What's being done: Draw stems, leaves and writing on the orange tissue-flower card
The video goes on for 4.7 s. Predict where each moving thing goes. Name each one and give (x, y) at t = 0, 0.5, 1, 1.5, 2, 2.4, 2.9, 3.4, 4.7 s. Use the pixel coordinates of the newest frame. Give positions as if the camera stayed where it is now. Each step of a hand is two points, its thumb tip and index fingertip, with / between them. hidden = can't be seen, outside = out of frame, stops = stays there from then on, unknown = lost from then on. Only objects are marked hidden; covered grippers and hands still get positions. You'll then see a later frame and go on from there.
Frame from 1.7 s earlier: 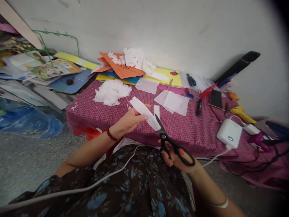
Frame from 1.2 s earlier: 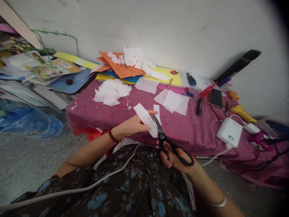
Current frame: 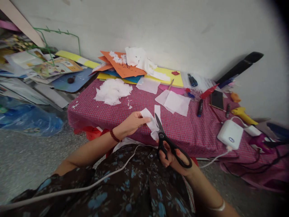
black-handled scissors: (166, 140) (165, 139) (167, 137) (188, 143) (193, 128) (199, 128) stops
white tissue paper strip: (151, 122) (154, 126) (153, 124) (137, 92) (147, 98) (149, 94) (149, 94) (151, 93) (157, 98)
left hand: (153, 120)/(152, 119) (157, 129)/(157, 127) (156, 127)/(156, 123) (140, 90)/(138, 88) (151, 92)/(151, 93) (150, 87)/(153, 88) (152, 87)/(152, 88) (154, 88)/(154, 89) (156, 96)/(152, 96)
right hand: (177, 151)/(162, 146) (176, 148)/(161, 143) (175, 148)/(159, 141) (184, 151)/(180, 135) (198, 135)/(194, 125) (169, 107)/(166, 105) (149, 101)/(149, 97) (150, 101)/(150, 97) (158, 97)/(156, 97)

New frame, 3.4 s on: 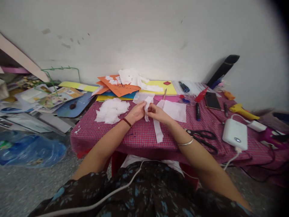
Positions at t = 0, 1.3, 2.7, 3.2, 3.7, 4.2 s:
white tissue paper strip: (147, 107) (154, 111) (152, 111) (142, 105) (149, 107) (150, 109)
left hand: (149, 102)/(149, 103) (151, 109)/(148, 110) (155, 110)/(151, 111) (146, 101)/(146, 104) (155, 109)/(154, 108) (151, 105)/(152, 107)
right hand: (147, 115)/(147, 111) (154, 109)/(153, 109) (149, 109)/(152, 116) (157, 104)/(158, 105) (149, 108)/(148, 102) (151, 109)/(150, 101)

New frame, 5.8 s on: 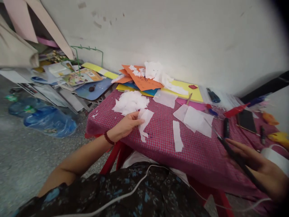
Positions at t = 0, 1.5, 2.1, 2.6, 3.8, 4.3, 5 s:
black-handled scissors: (233, 154) (153, 116) (154, 118) (151, 116) (153, 117) (155, 116) (155, 118)
white tissue paper strip: (144, 123) (134, 113) (134, 112) (136, 113) (140, 111) stops
left hand: (146, 123)/(147, 117) (137, 113)/(137, 112) (137, 108)/(136, 109) (140, 110)/(139, 111) (142, 109)/(140, 110) (143, 109)/(141, 109) (141, 107)/(137, 107)
right hand: (229, 158)/(225, 139) (155, 121)/(153, 119) (159, 123)/(154, 120) (156, 122)/(152, 121) (158, 122)/(152, 121) (157, 121)/(156, 123) (157, 124)/(153, 121)

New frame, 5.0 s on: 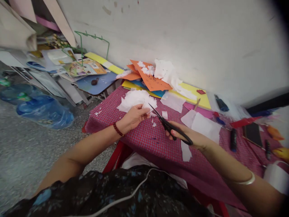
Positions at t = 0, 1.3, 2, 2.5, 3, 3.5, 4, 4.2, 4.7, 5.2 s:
black-handled scissors: (169, 126) (215, 129) (228, 171) (236, 175) (244, 185) stops
white tissue paper strip: (186, 150) (186, 150) (186, 150) (207, 150) (218, 154) (216, 156) (220, 157) (221, 158) (246, 174) (210, 155)
left hand: (151, 110)/(146, 110) (158, 116)/(159, 116) (196, 163)/(191, 157) (189, 154)/(187, 152) (196, 146)/(193, 149) (195, 151)/(191, 153) (198, 158)/(196, 151) (198, 155)/(194, 155) (165, 114)/(160, 111) (178, 128)/(177, 118)
right hand: (170, 132)/(162, 126) (220, 140)/(209, 136) (231, 181)/(224, 164) (231, 177)/(224, 164) (201, 160)/(199, 158) (197, 159)/(196, 159) (197, 157)/(196, 159) (197, 157)/(197, 159) (231, 169)/(232, 175) (251, 192)/(236, 184)

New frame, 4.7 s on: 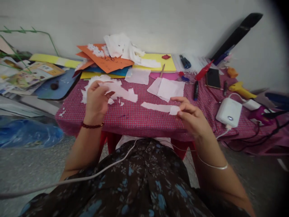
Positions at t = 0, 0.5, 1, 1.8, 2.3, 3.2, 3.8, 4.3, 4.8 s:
white tissue paper strip: (160, 108) (120, 95) (139, 106) (142, 112) (142, 114) (136, 109) (137, 107) (134, 106) (130, 105)
left hand: (110, 89)/(104, 88) (122, 97)/(120, 88) (135, 100)/(134, 103) (141, 104)/(138, 111) (140, 100)/(137, 109) (128, 90)/(129, 95) (129, 114)/(128, 115) (130, 117)/(134, 110) (130, 104)/(127, 106)
right hand: (175, 112)/(178, 117) (166, 120)/(166, 120) (140, 104)/(143, 104) (143, 103)/(148, 105) (142, 105)/(147, 107) (129, 108)/(133, 105) (131, 101)/(136, 99) (130, 102)/(133, 101) (145, 101)/(145, 99)

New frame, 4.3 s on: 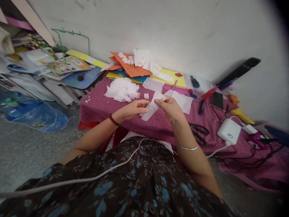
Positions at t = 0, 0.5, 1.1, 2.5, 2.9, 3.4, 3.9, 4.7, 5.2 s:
black-handled scissors: (196, 130) (196, 130) (191, 128) (139, 99) (141, 99) (143, 103) stops
white tissue paper strip: (153, 106) (147, 105) (133, 113) (129, 98) (128, 100) (129, 99) (131, 100) (132, 100) (133, 99)
left hand: (151, 113)/(153, 109) (150, 104)/(147, 105) (136, 113)/(136, 111) (131, 97)/(132, 90) (129, 99)/(127, 99) (131, 98)/(130, 98) (133, 98)/(132, 98) stops
right hand: (154, 101)/(155, 101) (162, 104)/(161, 103) (196, 137)/(195, 127) (143, 105)/(143, 109) (144, 105)/(146, 108) (147, 111)/(146, 111) (146, 108)/(148, 112) (146, 109)/(146, 112) (148, 108)/(149, 111)

